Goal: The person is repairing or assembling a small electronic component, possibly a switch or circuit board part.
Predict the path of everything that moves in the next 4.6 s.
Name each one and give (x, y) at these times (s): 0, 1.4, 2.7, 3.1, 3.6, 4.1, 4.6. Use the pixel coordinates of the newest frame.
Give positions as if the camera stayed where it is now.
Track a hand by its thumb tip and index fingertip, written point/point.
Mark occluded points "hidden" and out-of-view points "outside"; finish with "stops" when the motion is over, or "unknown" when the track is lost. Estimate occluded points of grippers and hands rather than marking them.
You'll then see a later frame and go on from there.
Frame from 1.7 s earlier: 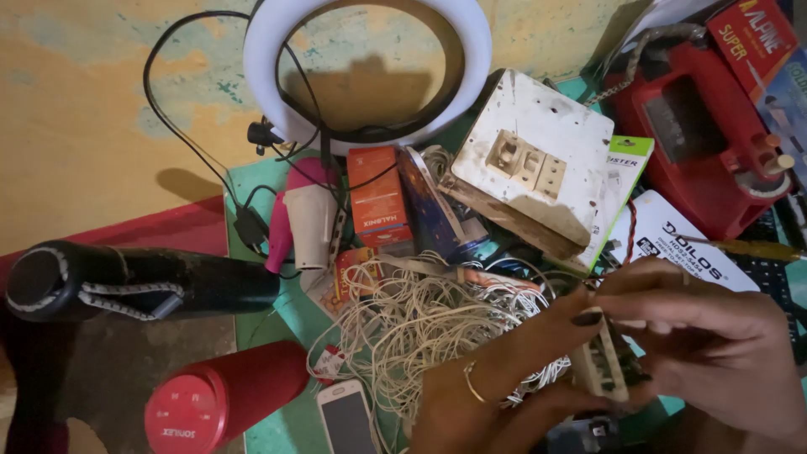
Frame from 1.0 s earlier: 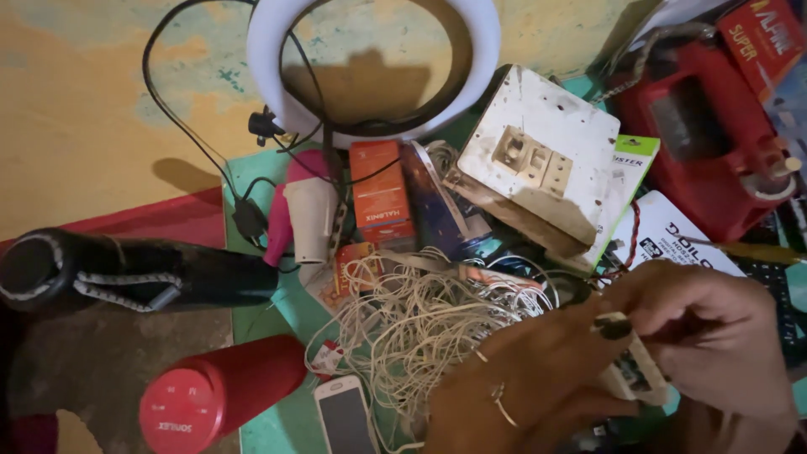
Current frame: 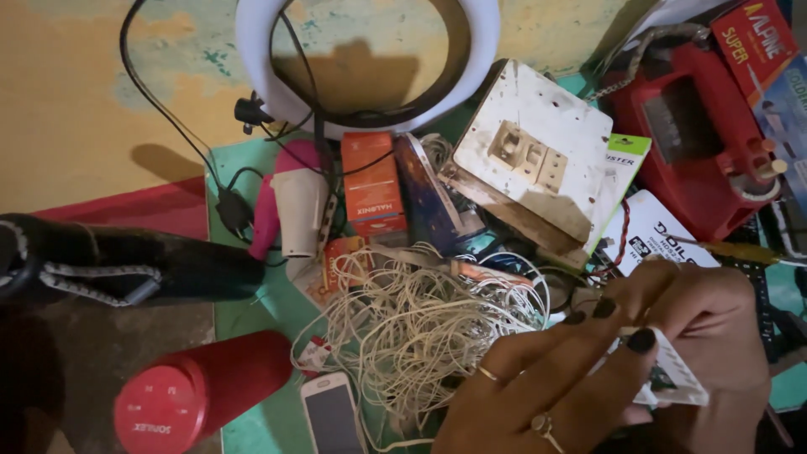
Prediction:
white plastic casing: (662, 373) (655, 375) (640, 349) (603, 365) (605, 354) (613, 372) (616, 380)
small green and brown circuit board: (659, 377) hidden hidden hidden (624, 396) (628, 410) (626, 399)
left hand: (629, 409)/(649, 352) (623, 410)/(636, 366) (623, 401)/(600, 336) (549, 397)/(568, 373) (570, 431)/(581, 426) (594, 422)/(586, 409) (588, 439)/(604, 430)
right hand: (647, 354)/(655, 344) (648, 354)/(653, 347) (621, 350)/(631, 335) (621, 357)/(635, 329) (642, 391)/(664, 370) (629, 376)/(660, 371) (623, 365)/(656, 363)

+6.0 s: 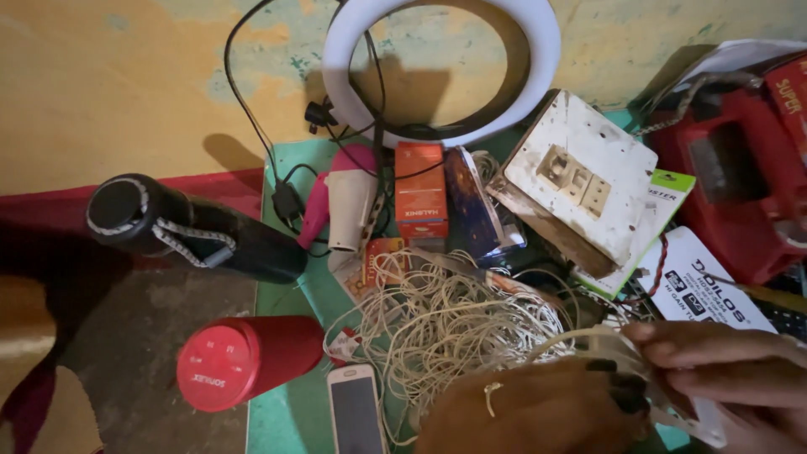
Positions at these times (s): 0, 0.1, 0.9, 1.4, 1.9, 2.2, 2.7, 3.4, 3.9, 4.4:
white plastic casing: (662, 391) (666, 392) (686, 411) (680, 415) (682, 424) (681, 420) (687, 427) (679, 412) (636, 343) (629, 321)
small green and brown circuit board: (671, 388) (675, 392) (683, 398) (679, 400) (683, 409) (682, 405) (681, 402) (669, 386) (649, 341) (629, 311)
left hand: (618, 440)/(625, 414) (613, 437)/(621, 410) (625, 443)/(638, 422) (636, 452)/(643, 420) outside/(639, 435) (648, 439)/(636, 421) (624, 437)/(630, 417) (628, 385)/(619, 391) (598, 356)/(596, 321) (586, 332)/(587, 292)
right hand: (663, 406)/(681, 378) (667, 415)/(690, 379) (699, 394)/(695, 379) (714, 382)/(691, 377) outside/(674, 384) outside/(671, 375) (667, 429)/(694, 369) (675, 396)/(702, 375) (660, 355)/(688, 296) (663, 330)/(665, 298)

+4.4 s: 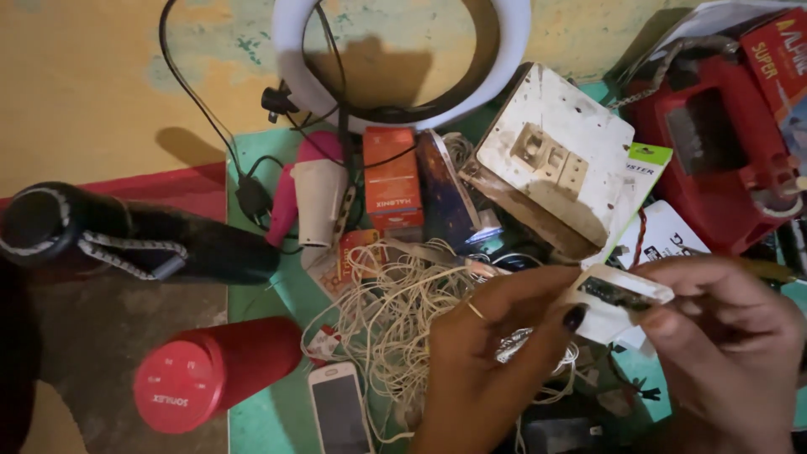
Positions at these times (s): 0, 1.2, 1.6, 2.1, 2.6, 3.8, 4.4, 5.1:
white plastic casing: (615, 304) (653, 333) (653, 340) (657, 350) (651, 325) (621, 299) (603, 316) (602, 308)
small green and brown circuit board: (615, 294) (666, 332) (663, 339) (668, 348) (654, 325) (624, 313) (605, 326) (608, 319)
left hand: (570, 320)/(570, 277) (618, 377)/(611, 315) (609, 382)/(611, 308) (622, 398)/(619, 312) (595, 382)/(617, 306) (574, 348)/(601, 299) (593, 346)/(607, 311) (585, 338)/(611, 304)
right hand: (651, 310)/(652, 277) (658, 342)/(668, 277) (683, 315)/(690, 293) (657, 347)/(682, 303) (677, 325)/(683, 316) (649, 334)/(691, 287) (643, 338)/(650, 302) (639, 329)/(642, 293)

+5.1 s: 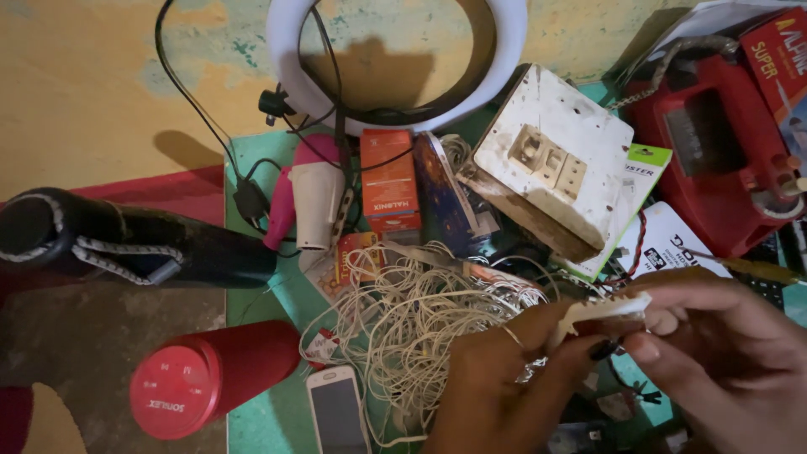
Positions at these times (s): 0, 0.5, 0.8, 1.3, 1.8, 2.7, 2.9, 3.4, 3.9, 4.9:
white plastic casing: (603, 314) (600, 304) (607, 306) (606, 307) (600, 305) (644, 324) (627, 332) (622, 331) (615, 334) (620, 348)
small green and brown circuit board: (609, 325) (605, 311) (612, 315) (611, 317) (604, 314) (648, 322) (641, 334) (629, 332) stops
left hand: (586, 346)/(612, 311) (583, 342)/(603, 299) (586, 340)/(606, 299) (585, 352)/(605, 320) (584, 346)/(605, 305) (615, 378)/(593, 334) (594, 361)/(586, 292) (589, 355)/(591, 318) (575, 346)/(571, 320) (573, 351)/(574, 322)
right hand: (641, 335)/(643, 298) (633, 318)/(631, 288) (643, 321)/(636, 292) (642, 322)/(633, 290) (638, 320)/(630, 290) (650, 351)/(636, 310) (651, 351)/(634, 314) (659, 337)/(641, 319) (638, 351)/(645, 312) (634, 360)/(659, 333)

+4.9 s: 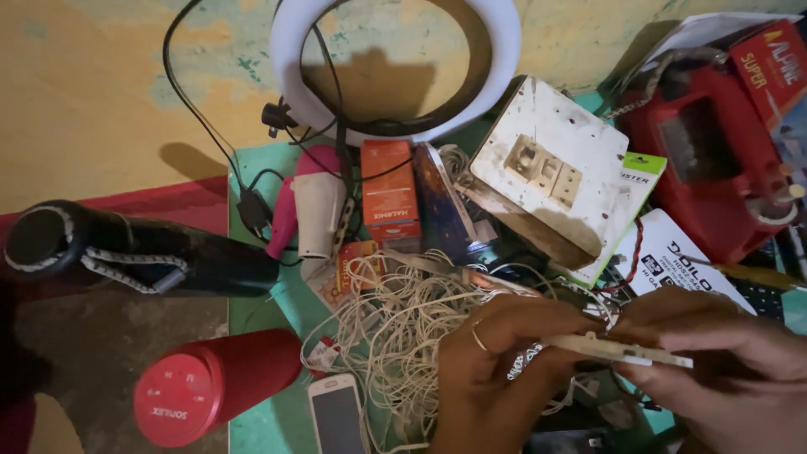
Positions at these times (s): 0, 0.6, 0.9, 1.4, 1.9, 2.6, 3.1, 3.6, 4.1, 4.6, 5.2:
white plastic casing: (618, 351) (631, 362) (638, 370) (636, 377) (634, 373) (623, 361) (618, 344) (630, 354) (638, 378) (622, 364) (627, 368)
small green and brown circuit board: (627, 339) (633, 349) (633, 353) (631, 358) (630, 357) (628, 355) (622, 342) (629, 349) (625, 353) (622, 356) (629, 346)
left hand: (571, 353)/(571, 325) (586, 370)/(584, 317) (578, 373)/(589, 337) (576, 368)/(588, 339) (567, 356)/(580, 343) (560, 348)/(581, 332) (564, 346)/(564, 311) (581, 368)/(583, 323) (585, 377)/(586, 340) (611, 382)/(595, 315) (608, 370)/(599, 324)
right hand: (632, 362)/(656, 335) (645, 376)/(649, 343) (657, 384)/(669, 338) (676, 382)/(654, 347) (658, 362)/(633, 335) (668, 377)/(626, 335) (660, 368)/(653, 328) (672, 358)/(661, 327) (683, 377)/(647, 350) (671, 375)/(642, 344) (673, 362)/(662, 351)

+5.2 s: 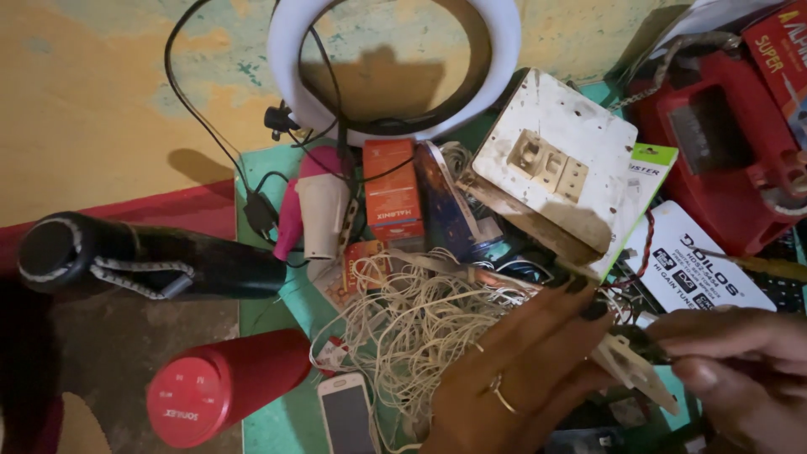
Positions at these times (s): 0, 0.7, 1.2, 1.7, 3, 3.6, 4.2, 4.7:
white plastic casing: (630, 368) (627, 361) (626, 352) (637, 363) (633, 357) (638, 363) (638, 367) (637, 386)
small green and brown circuit board: (641, 343) (642, 339) (630, 342) (639, 349) (633, 358) (636, 364) stops
left hand: (612, 371)/(600, 324) (613, 355)/(591, 315) (604, 364)/(585, 314) (592, 372)/(589, 333) (597, 371)/(583, 333) (609, 386)/(592, 342) (609, 379)/(590, 347) (596, 383)/(589, 354)
right hand: (687, 359)/(675, 348) (680, 349)/(675, 338) (670, 356)/(672, 344) (667, 362)/(659, 354) (657, 393)/(642, 356) (667, 398)/(649, 358) (664, 399)/(651, 377) (662, 388)/(668, 356)

